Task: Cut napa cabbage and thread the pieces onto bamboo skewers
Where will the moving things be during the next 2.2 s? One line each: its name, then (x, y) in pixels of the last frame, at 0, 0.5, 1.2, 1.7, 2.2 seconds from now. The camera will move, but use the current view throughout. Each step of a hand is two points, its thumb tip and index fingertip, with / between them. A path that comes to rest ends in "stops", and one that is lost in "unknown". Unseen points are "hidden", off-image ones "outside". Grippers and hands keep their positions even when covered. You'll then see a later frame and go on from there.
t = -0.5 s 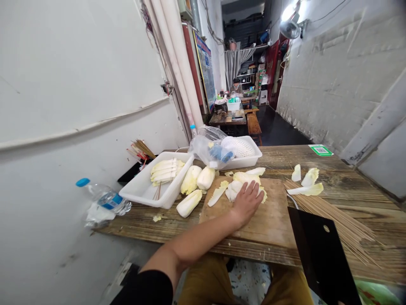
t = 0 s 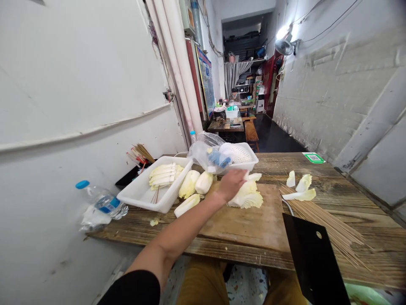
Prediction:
black cleaver: hidden (286, 234) (241, 221) stops
napa cabbage leaf: (246, 188) (243, 223) (243, 234) stops
left hand: (246, 181)/(248, 173) (231, 217)/(227, 208) (228, 226)/(232, 223) stops

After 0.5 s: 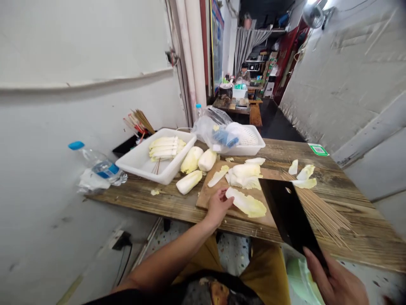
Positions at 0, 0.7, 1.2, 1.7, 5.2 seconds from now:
black cleaver: (289, 216) (247, 201) (249, 201) (248, 201) (289, 224)
napa cabbage leaf: (246, 202) (246, 214) (246, 212) (246, 213) hidden
left hand: (234, 196)/(230, 188) (231, 204)/(234, 202) (231, 205)/(234, 203) (231, 204)/(235, 202) (245, 171)/(245, 163)
right hand: (305, 254)/(302, 246) (267, 217)/(274, 226) (269, 216)/(276, 225) (267, 216)/(276, 224) (292, 248)/(287, 262)

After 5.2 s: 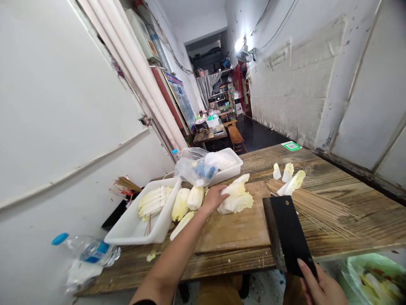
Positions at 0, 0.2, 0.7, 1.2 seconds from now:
black cleaver: (287, 233) (286, 233) (280, 217) (237, 227)
napa cabbage leaf: (236, 186) (233, 179) (242, 232) (242, 239)
left hand: (229, 194)/(228, 186) (224, 185)/(224, 184) (228, 223)/(225, 223) (229, 243)/(233, 236)
right hand: (297, 261)/(301, 281) (297, 262)/(301, 282) (297, 252)/(303, 262) (259, 237)/(270, 243)

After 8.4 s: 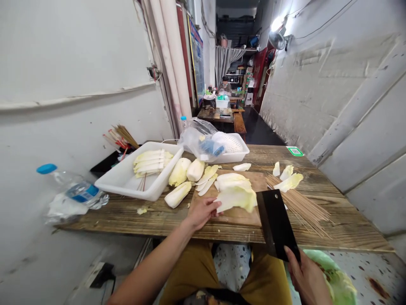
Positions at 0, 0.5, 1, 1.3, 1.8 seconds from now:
black cleaver: (277, 223) (285, 226) (284, 222) (278, 216) (233, 211)
broad napa cabbage leaf: (236, 199) (244, 161) (243, 176) (231, 215) (227, 220)
left hand: (221, 202)/(222, 203) (237, 171)/(236, 173) (233, 182)/(231, 184) (221, 206)/(219, 208) (218, 219)/(224, 215)
right hand: (286, 248)/(285, 254) (293, 251)/(293, 266) (290, 249)/(290, 264) (289, 249)/(289, 253) (251, 226)/(258, 231)

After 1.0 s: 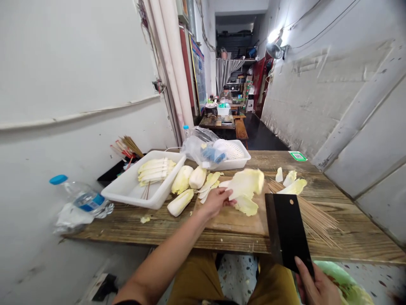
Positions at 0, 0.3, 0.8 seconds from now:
black cleaver: (288, 230) (282, 224) (235, 219)
broad napa cabbage leaf: (244, 183) (233, 223) (230, 229)
left hand: (234, 190)/(232, 191) (223, 214)/(222, 216) (220, 228)/(227, 223)
right hand: (296, 260)/(297, 277) (294, 260)/(295, 264) (253, 235)/(261, 241)

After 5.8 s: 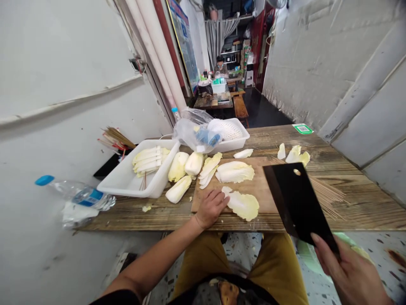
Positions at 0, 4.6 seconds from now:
broad napa cabbage leaf: (242, 204) (209, 161)
left hand: (225, 203)/(229, 198) (231, 172)/(232, 160)

